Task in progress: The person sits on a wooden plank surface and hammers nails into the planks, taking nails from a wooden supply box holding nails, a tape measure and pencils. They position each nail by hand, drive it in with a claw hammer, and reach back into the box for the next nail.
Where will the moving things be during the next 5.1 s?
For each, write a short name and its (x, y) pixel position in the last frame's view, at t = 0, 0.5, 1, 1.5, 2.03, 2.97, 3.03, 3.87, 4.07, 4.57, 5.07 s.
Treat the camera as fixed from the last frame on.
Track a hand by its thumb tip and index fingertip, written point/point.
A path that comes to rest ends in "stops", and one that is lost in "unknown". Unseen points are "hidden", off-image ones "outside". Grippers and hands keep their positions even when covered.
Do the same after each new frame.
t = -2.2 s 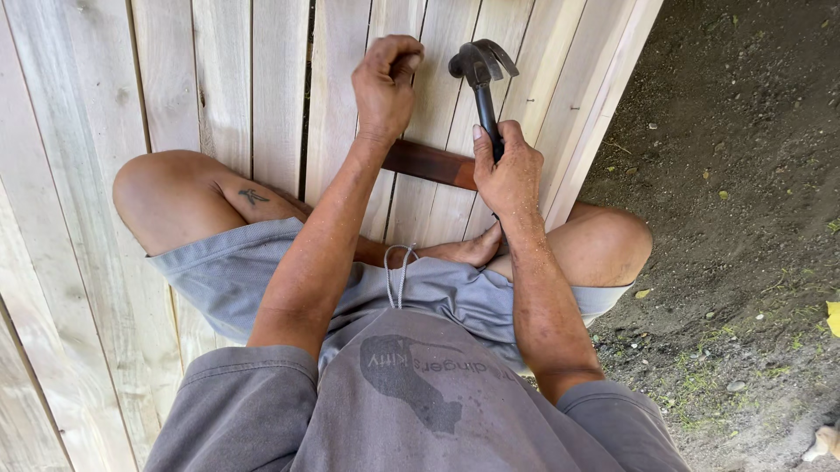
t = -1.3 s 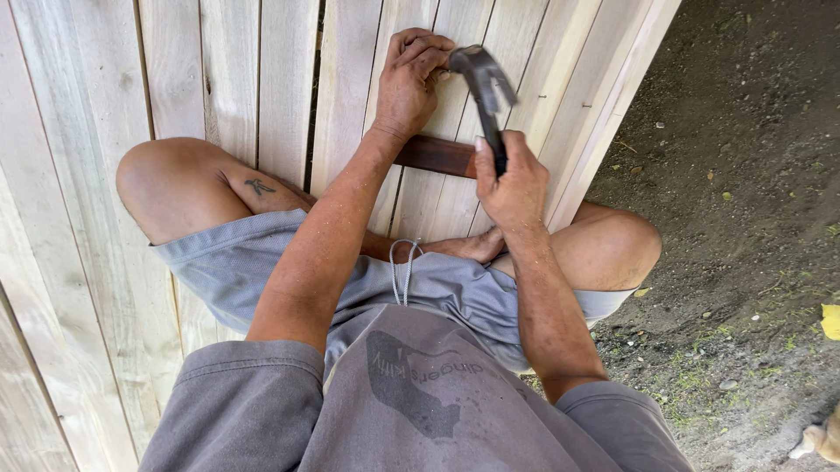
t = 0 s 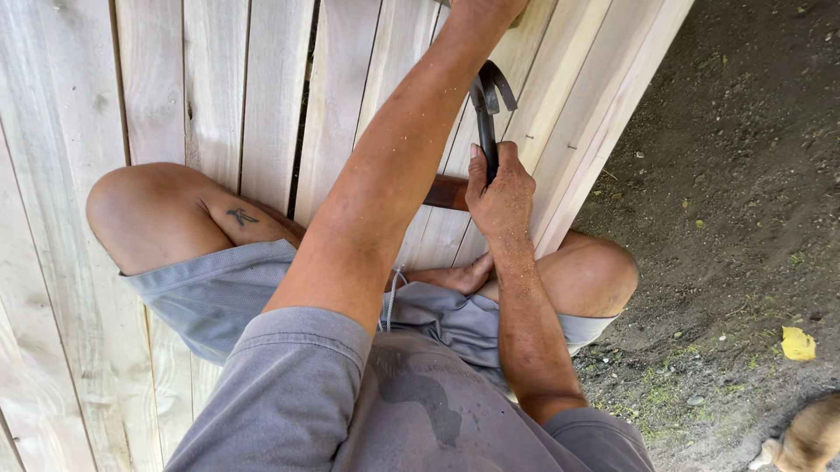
claw hammer with black handle: (486, 125) (481, 120) (459, 157) (420, 139) (412, 146) (418, 143) (417, 145) (448, 124) (462, 114) (462, 118) (482, 127)
small steel nail: hidden hidden (362, 114) (374, 94) (374, 96) hidden hidden hidden hidden hidden hidden
right hand: (476, 150)/(492, 161) (467, 146)/(486, 155) (449, 181)/(464, 191) (417, 161)/(430, 168) (405, 170)/(421, 171) (411, 169)/(431, 177) (411, 170)/(428, 176) (438, 143)/(448, 153) (453, 135)/(461, 144) (453, 140)/(467, 151) (452, 153)/(463, 163)

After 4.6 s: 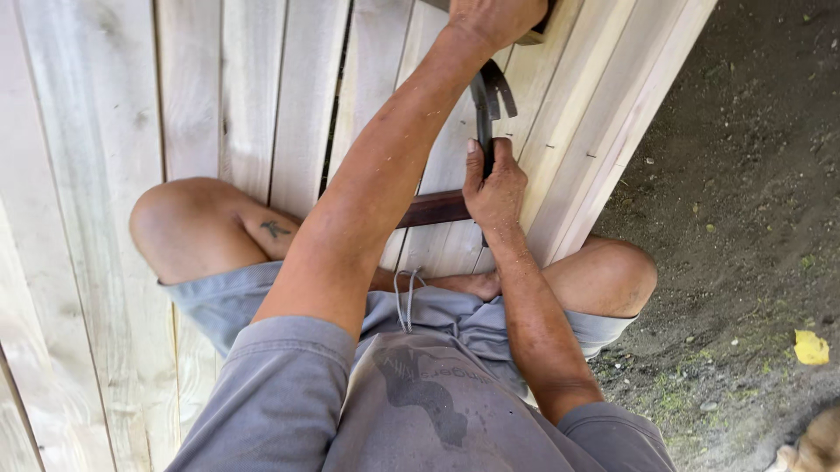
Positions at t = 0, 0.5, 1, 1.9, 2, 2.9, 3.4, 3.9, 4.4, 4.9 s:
claw hammer with black handle: (483, 121) (503, 130) (436, 140) (426, 128) (426, 132) (406, 130) (414, 129) (421, 118) (391, 111) (363, 101)
small steel nail: hidden hidden (408, 162) (360, 89) (367, 90) hidden hidden hidden hidden hidden
small steel nail: hidden hidden hidden (411, 149) (412, 152) hidden hidden hidden (375, 126) (293, 78)
right hand: (474, 142)/(487, 153) (474, 155)/(484, 164) (412, 168)/(413, 168) (414, 154)/(424, 162) (415, 158)/(426, 164) (407, 158)/(423, 154) (416, 160)/(428, 156) (418, 149)/(433, 144) (374, 139)/(382, 146) (352, 130)/(366, 133)

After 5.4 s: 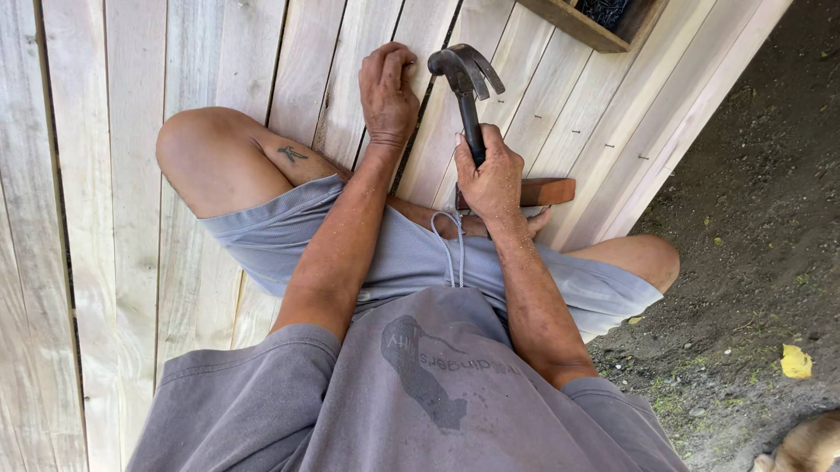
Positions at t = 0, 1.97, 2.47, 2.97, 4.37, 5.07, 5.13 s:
claw hammer with black handle: (467, 110) (554, 126) (570, 122) (573, 118) (420, 76) (398, 72) (401, 68)
right hand: (459, 137)/(473, 140) (535, 139)/(542, 156) (554, 137)/(568, 145) (555, 135)/(570, 140) (424, 103)/(430, 112) (410, 92)/(420, 102) (411, 92)/(420, 105)

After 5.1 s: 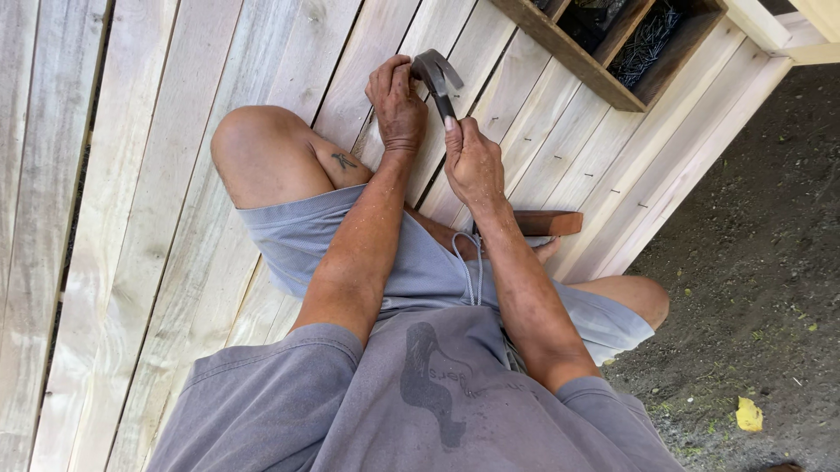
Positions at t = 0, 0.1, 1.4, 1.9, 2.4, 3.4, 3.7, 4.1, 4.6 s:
claw hammer with black handle: (442, 102) (446, 99) (592, 168) (591, 162) (582, 154) (423, 79) (426, 66) (430, 59) (406, 71)
small steel nail: hidden hidden hidden hidden hidden (360, 47) (375, 51) (381, 54) hidden
right hand: (452, 121)/(458, 132) (452, 122)/(456, 134) (589, 183)/(583, 197) (583, 175)/(582, 191) (578, 166)/(572, 188) (424, 94)/(434, 114) (426, 83)/(433, 101) (435, 80)/(439, 95) (414, 86)/(425, 100)

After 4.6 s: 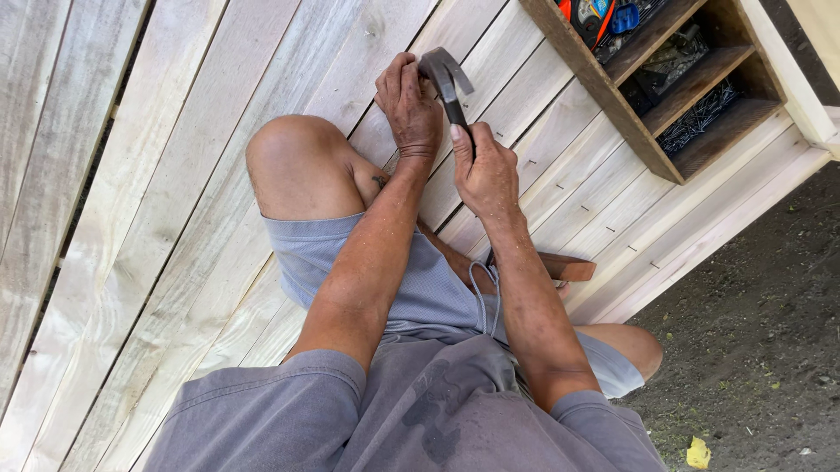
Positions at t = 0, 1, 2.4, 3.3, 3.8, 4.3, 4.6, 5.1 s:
claw hammer with black handle: (453, 108) (460, 113) (483, 124) (298, 61) (340, 67) (352, 71) (361, 78) (465, 110)
wooden supply box with compartments: (654, 63) (654, 63) outside (99, 93) stops
left hand: (422, 82)/(421, 66) (419, 78)/(420, 62) outside/(391, 3) unknown
right hand: (458, 126)/(465, 139) (460, 133)/(471, 143) (480, 148)/(462, 165) (294, 87)/(322, 96) (331, 89)/(356, 103) (344, 98)/(370, 109) (353, 105)/(373, 115) (450, 130)/(460, 147)

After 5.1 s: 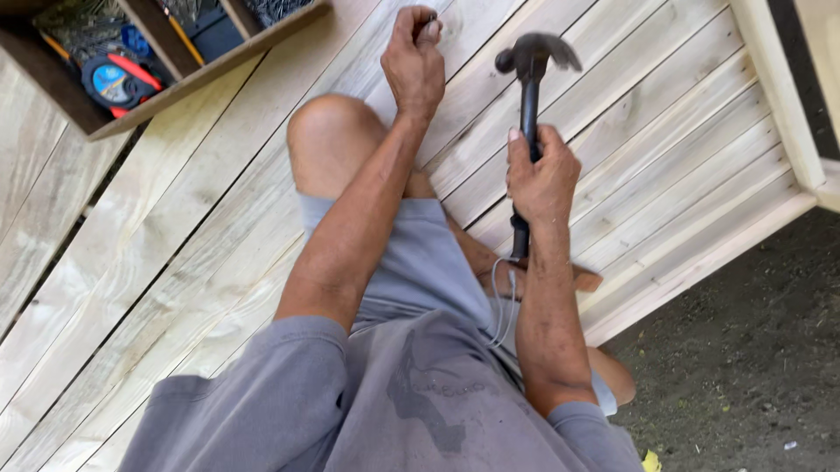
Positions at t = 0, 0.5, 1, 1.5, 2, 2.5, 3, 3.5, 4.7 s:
claw hammer with black handle: (529, 113) (534, 92) (521, 84) (520, 72) (510, 73) (519, 78) (516, 78) (498, 76) outside
small steel nail: (437, 25) (453, 42) (452, 35) (458, 40) (460, 38) (461, 37) (462, 36) hidden hidden
left hand: (435, 24)/(432, 13) (451, 50)/(454, 39) (452, 39)/(452, 32) (455, 42)/(455, 37) (455, 43)/(457, 37) (454, 43)/(458, 36) (455, 46)/(459, 36) (451, 42)/(456, 21) outside
right hand: (512, 129)/(515, 147) (522, 115)/(525, 125) (509, 106)/(514, 117) (513, 101)/(517, 110) (512, 102)/(512, 106) (517, 110)/(522, 105) (510, 106)/(515, 111) (496, 98)/(501, 115) (370, 22)/(398, 41)

